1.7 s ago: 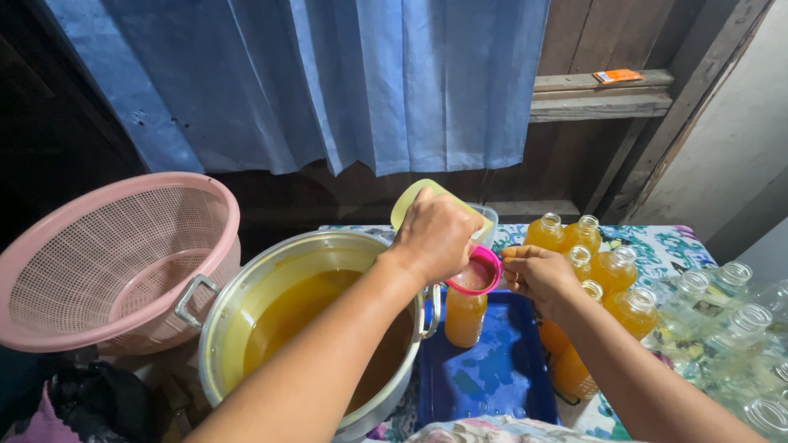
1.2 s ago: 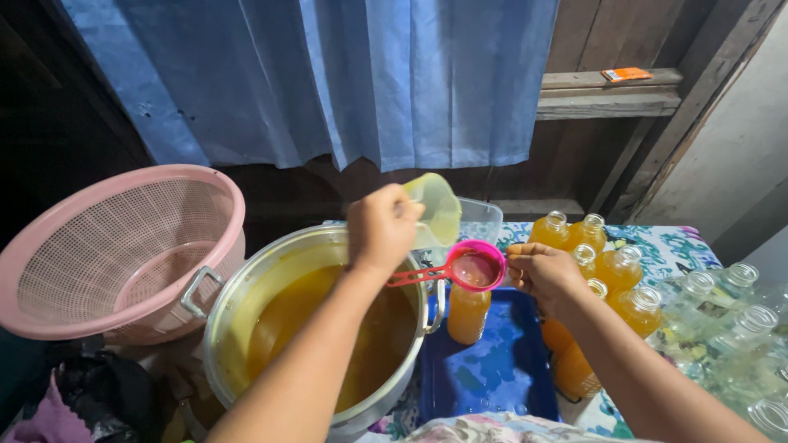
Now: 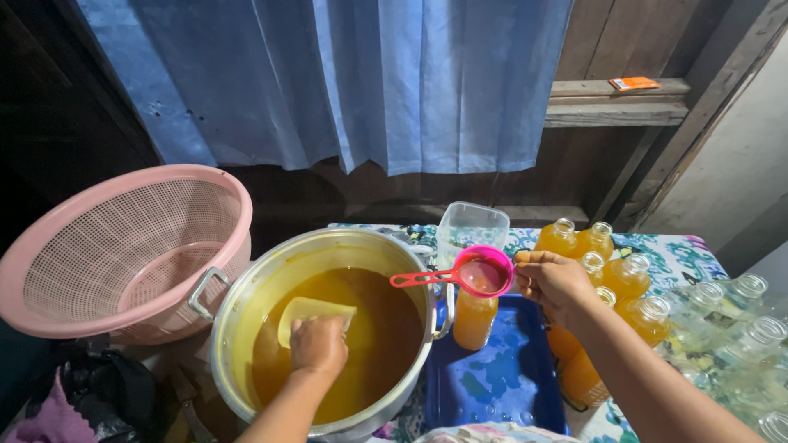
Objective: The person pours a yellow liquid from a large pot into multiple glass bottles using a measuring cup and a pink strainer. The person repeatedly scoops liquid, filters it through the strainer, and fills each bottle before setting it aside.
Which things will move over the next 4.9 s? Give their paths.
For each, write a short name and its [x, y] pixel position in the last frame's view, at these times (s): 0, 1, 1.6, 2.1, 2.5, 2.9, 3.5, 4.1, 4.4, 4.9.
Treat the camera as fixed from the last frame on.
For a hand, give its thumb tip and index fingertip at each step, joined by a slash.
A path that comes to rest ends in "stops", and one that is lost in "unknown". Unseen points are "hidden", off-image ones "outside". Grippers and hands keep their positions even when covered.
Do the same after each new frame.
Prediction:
translucent plastic measuring cup: [315, 320] [335, 312] [385, 246] [422, 248] [433, 253] [439, 252] [440, 251] [437, 251] [440, 247] [441, 239]
left hand: [337, 334]/[344, 330] [306, 295]/[298, 305] [359, 218]/[351, 226] [417, 216]/[406, 220] [425, 216]/[425, 219] [428, 217]/[429, 218] [431, 215]/[432, 217] [430, 217]/[423, 220] [432, 214]/[423, 218] [426, 207]/[415, 216]

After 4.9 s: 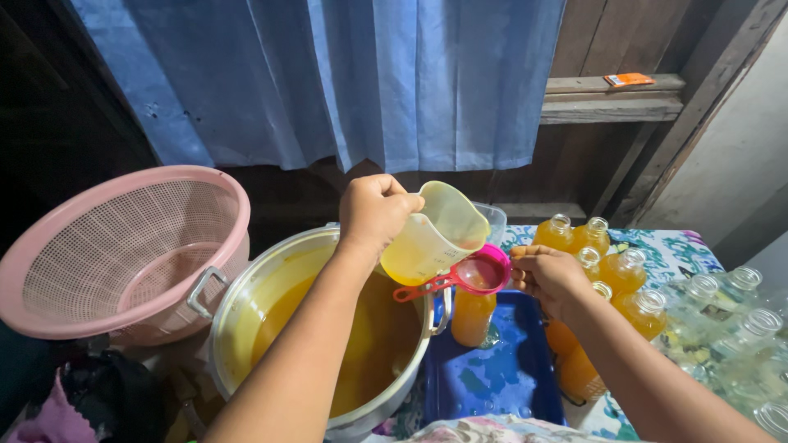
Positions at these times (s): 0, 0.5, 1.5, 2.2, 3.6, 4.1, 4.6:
translucent plastic measuring cup: [433, 234] [423, 220] [412, 233] [401, 245] [408, 258] [416, 254] [416, 254]
pink funnel with red-handled strainer: [481, 269] [481, 259] [501, 357] [499, 383] stops
glass bottle: [472, 316] [472, 316] [472, 316] [472, 316] [489, 267] [515, 254] [522, 269]
left hand: [419, 203]/[408, 211] [399, 185]/[391, 197] [383, 204]/[373, 217] [373, 218]/[365, 231] [382, 237]/[372, 250] [392, 232]/[383, 245] [395, 231]/[387, 243]
right hand: [517, 259]/[511, 253] [521, 248]/[515, 238] [521, 334]/[507, 327] [478, 319]/[507, 274] [474, 270]/[491, 229] [485, 274]/[475, 198] [494, 291]/[471, 219]

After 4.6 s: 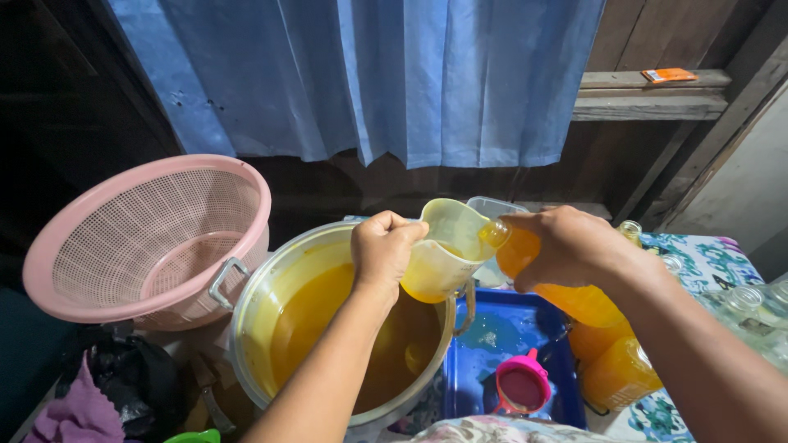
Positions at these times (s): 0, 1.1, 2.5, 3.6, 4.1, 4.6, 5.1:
translucent plastic measuring cup: [445, 250] [438, 251] [448, 249] [465, 240] [517, 235] [584, 264] [580, 276]
glass bottle: [557, 271] [527, 273] [519, 286] [524, 319] [596, 292] outside [730, 358]
left hand: [424, 226]/[414, 238] [414, 228]/[401, 244] [421, 226]/[410, 240] [433, 212]/[424, 224] [483, 204]/[471, 215] [551, 230]/[539, 239] [548, 246]/[536, 254]
right hand: [525, 292]/[501, 217] [506, 288]/[505, 221] [509, 292]/[527, 239] [516, 324]/[534, 270] [581, 290]/[602, 253] [760, 284]/outside [696, 347]/[755, 333]

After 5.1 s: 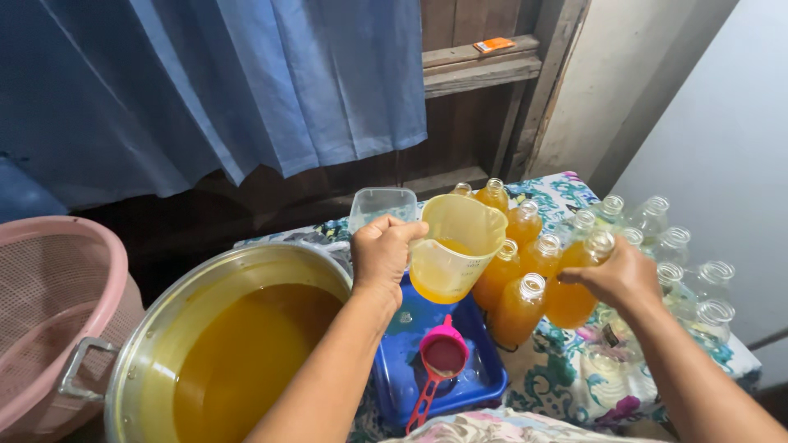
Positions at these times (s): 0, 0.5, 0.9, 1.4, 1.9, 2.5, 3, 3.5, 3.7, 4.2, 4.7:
translucent plastic measuring cup: [454, 247] [460, 261] [469, 264] [474, 254] [472, 226] [448, 211] [364, 233] [343, 250] [343, 250] [342, 250] [338, 245]
pink funnel with red-handled strainer: [443, 353] [443, 353] [443, 353] [443, 353] [443, 353] [443, 353] [443, 353] [443, 353] [443, 353] [442, 356] [438, 243]
glass bottle: [577, 281] [561, 297] [563, 303] stops
glass bottle: [601, 221] [601, 221] [601, 221] [601, 221] [597, 223] [591, 129] [416, 273] [394, 301] stops
left hand: [421, 227]/[412, 238] [425, 244]/[417, 255] [433, 247]/[425, 257] [438, 236]/[430, 247] [434, 212]/[426, 224] [408, 201]/[403, 214] [323, 223]/[315, 243] [300, 244]/[292, 263] [299, 242]/[292, 263] [297, 244]/[290, 263] [294, 238]/[291, 253]
right hand: [562, 276]/[599, 250] [546, 288]/[594, 268] [548, 297]/[584, 276] [623, 248]/[606, 233] [602, 215]/[605, 202] [624, 107]/[635, 102] [415, 238]/[423, 233] [392, 280]/[402, 256] [406, 266]/[419, 243] [457, 349]/[457, 326] [456, 240]/[452, 241]

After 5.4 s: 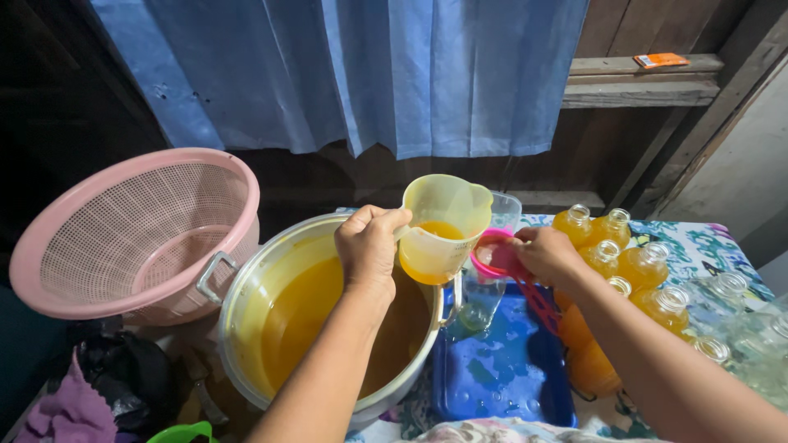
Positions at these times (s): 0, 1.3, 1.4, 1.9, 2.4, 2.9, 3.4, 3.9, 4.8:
translucent plastic measuring cup: [442, 229] [431, 228] [429, 229] [420, 244] [422, 245] [426, 242] [439, 241] [440, 239] [446, 233]
left hand: [404, 213]/[397, 227] [395, 211]/[389, 228] [393, 212]/[386, 229] [398, 220]/[388, 233] [402, 220]/[393, 228] [413, 211]/[409, 218] [428, 209]/[428, 213] [431, 207]/[430, 210] [442, 202]/[440, 204]
right hand: [506, 240]/[512, 242] [517, 253]/[514, 261] [527, 248]/[523, 251] [528, 242]/[525, 239] [530, 249]/[522, 245] stops

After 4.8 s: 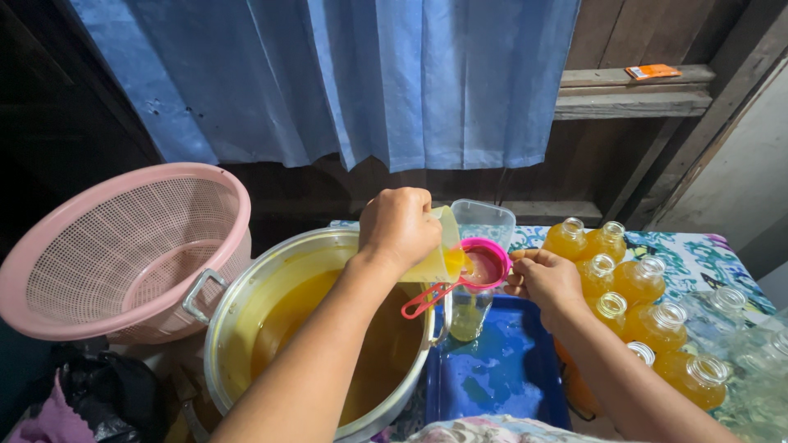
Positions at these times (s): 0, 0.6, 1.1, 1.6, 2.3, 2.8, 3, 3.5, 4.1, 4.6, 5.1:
translucent plastic measuring cup: [431, 247] [434, 242] [432, 238] [428, 235] [422, 225] [437, 212] [439, 212] [386, 235] [309, 306] [302, 316] [329, 331]
left hand: [426, 216]/[425, 218] [434, 213]/[432, 217] [441, 213]/[442, 217] [450, 217]/[453, 218] [463, 224]/[469, 223] [472, 235]/[482, 234] [474, 230]/[480, 228] [363, 219]/[353, 227] [316, 307]/[314, 306] [320, 335]/[326, 331] [344, 337]/[341, 330]

